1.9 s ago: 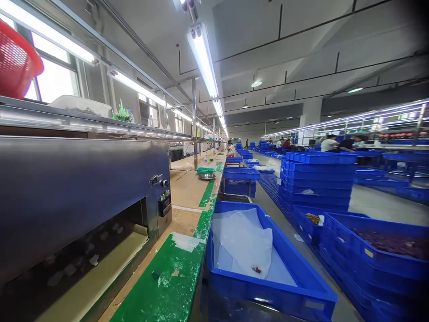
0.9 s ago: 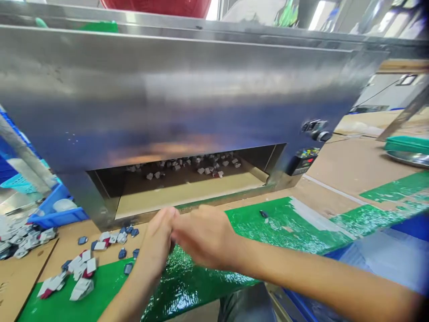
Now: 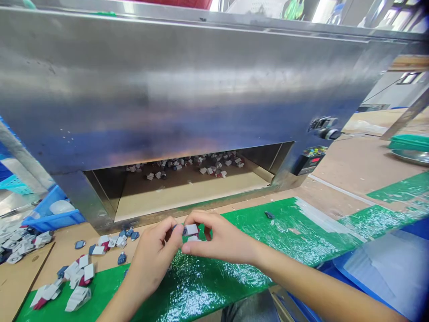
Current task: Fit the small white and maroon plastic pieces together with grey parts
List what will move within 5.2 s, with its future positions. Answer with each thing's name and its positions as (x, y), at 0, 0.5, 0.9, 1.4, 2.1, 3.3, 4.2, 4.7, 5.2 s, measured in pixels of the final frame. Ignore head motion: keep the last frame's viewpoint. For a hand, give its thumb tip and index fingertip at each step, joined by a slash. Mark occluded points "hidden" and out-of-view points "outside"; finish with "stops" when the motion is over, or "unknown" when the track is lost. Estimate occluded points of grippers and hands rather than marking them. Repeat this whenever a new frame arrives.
white and maroon plastic piece: (194, 239) (202, 238) (208, 237) stops
small white plastic block: (192, 230) (132, 228) (177, 240) (178, 234) (178, 235) (246, 208) (206, 223) stops
small grey plastic part: (183, 232) (174, 237) (168, 240) (170, 238) (166, 242) hidden hidden hidden hidden
left hand: (183, 223)/(175, 242) (130, 226)/(125, 247) (168, 231)/(168, 250) (175, 239)/(173, 244) (168, 240)/(172, 240) (120, 252)/(122, 270) unknown
right hand: (181, 248)/(188, 238) (216, 205)/(215, 210) (211, 250)/(207, 214) (300, 256)/(253, 257) (183, 255)/(182, 234) (227, 211)/(227, 206) unknown

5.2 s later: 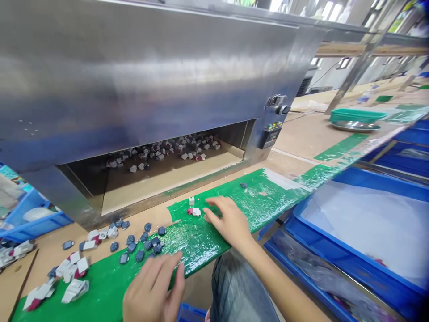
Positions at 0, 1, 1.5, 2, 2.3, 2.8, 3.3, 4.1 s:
small white plastic block: (192, 201) (193, 199) (196, 202) (198, 206) (198, 206) (200, 202) (204, 205) (200, 207)
left hand: (183, 255)/(187, 245) (189, 215)/(190, 209) unknown
right hand: (207, 212)/(207, 206) (196, 201)/(194, 191) unknown

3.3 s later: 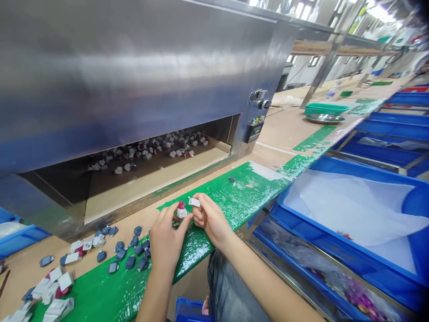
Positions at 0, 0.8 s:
left hand: (187, 215)/(181, 205) (189, 212)/(182, 196)
right hand: (199, 193)/(193, 200) (190, 199)/(191, 201)

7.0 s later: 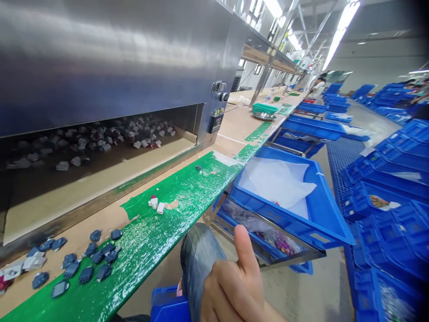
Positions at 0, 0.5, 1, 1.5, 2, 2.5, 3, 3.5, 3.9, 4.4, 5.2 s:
white and maroon plastic piece: (153, 202) (153, 202) (153, 202) (139, 198) (122, 193) (126, 198) (125, 198) (119, 196) (126, 197) (128, 200) (131, 200)
small white plastic block: (161, 208) (161, 208) (161, 205) (166, 208) (152, 185) (142, 186) (142, 190) (137, 196) stops
right hand: (223, 233)/outside (209, 203)/(205, 245) (160, 208)/(160, 202) (169, 215)/(164, 204) (150, 180)/(150, 188) (142, 186)/(142, 183) (142, 185)/(143, 189) (137, 196)/(138, 194) (136, 195)/(136, 193) (137, 196)/(131, 192) (139, 193)/(130, 186)

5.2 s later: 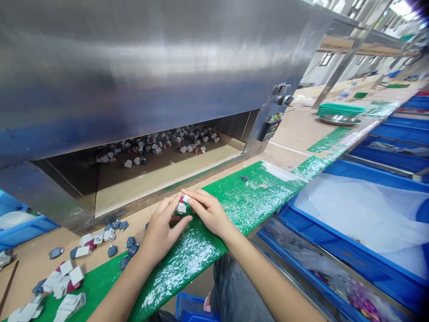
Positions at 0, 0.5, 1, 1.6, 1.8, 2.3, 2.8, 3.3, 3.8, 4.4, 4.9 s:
white and maroon plastic piece: (182, 205) (190, 211) (189, 210) (189, 214) (185, 212) (186, 213) (185, 209) (185, 217) (185, 217) (183, 217) (180, 217)
small white plastic block: (186, 199) (198, 203) (195, 204) (190, 207) (187, 205) (190, 206) (189, 200) (190, 211) (192, 212) (191, 215) (188, 216)
left hand: (189, 216)/(186, 191) (193, 219)/(194, 197) (192, 219)/(194, 201) (194, 220)/(191, 205) (191, 218)/(189, 205) (189, 216)/(188, 202) (186, 214)/(188, 198) (188, 223)/(190, 202) (187, 223)/(191, 204) (186, 222)/(191, 207) (188, 220)/(190, 201)
right hand: (188, 199)/(180, 191) (200, 194)/(185, 187) (197, 196)/(181, 192) (189, 200)/(175, 199) (187, 203)/(176, 194) (192, 201)/(177, 188) (191, 200)/(184, 184) (189, 199)/(183, 184) (192, 198)/(181, 185) (195, 203)/(178, 188) (203, 193)/(182, 182)

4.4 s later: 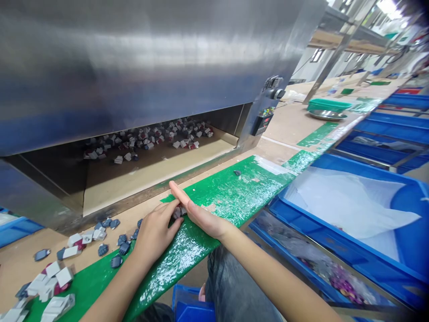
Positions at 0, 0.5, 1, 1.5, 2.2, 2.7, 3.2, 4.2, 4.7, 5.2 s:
white and maroon plastic piece: (176, 213) (173, 213) (171, 207) (173, 199) (173, 197) (177, 198) (171, 202) (172, 201) (174, 200) (171, 198)
small white plastic block: (183, 210) (181, 211) (177, 205) (180, 196) (180, 197) (185, 199) (179, 199) (179, 197) (182, 193) (179, 196)
left hand: (179, 217)/(184, 202) (181, 216)/(183, 196) (177, 209)/(180, 193) (178, 204)/(174, 189) (178, 202)/(171, 190) (179, 206)/(174, 196) (176, 205)/(171, 194) stops
right hand: (187, 198)/(170, 183) (194, 188)/(174, 177) (184, 189)/(177, 186) (179, 197)/(178, 191) (179, 198)/(176, 190) (180, 201)/(176, 193) (179, 203)/(176, 193) (177, 199)/(175, 192) (184, 191)/(182, 184) (180, 198)/(180, 190)

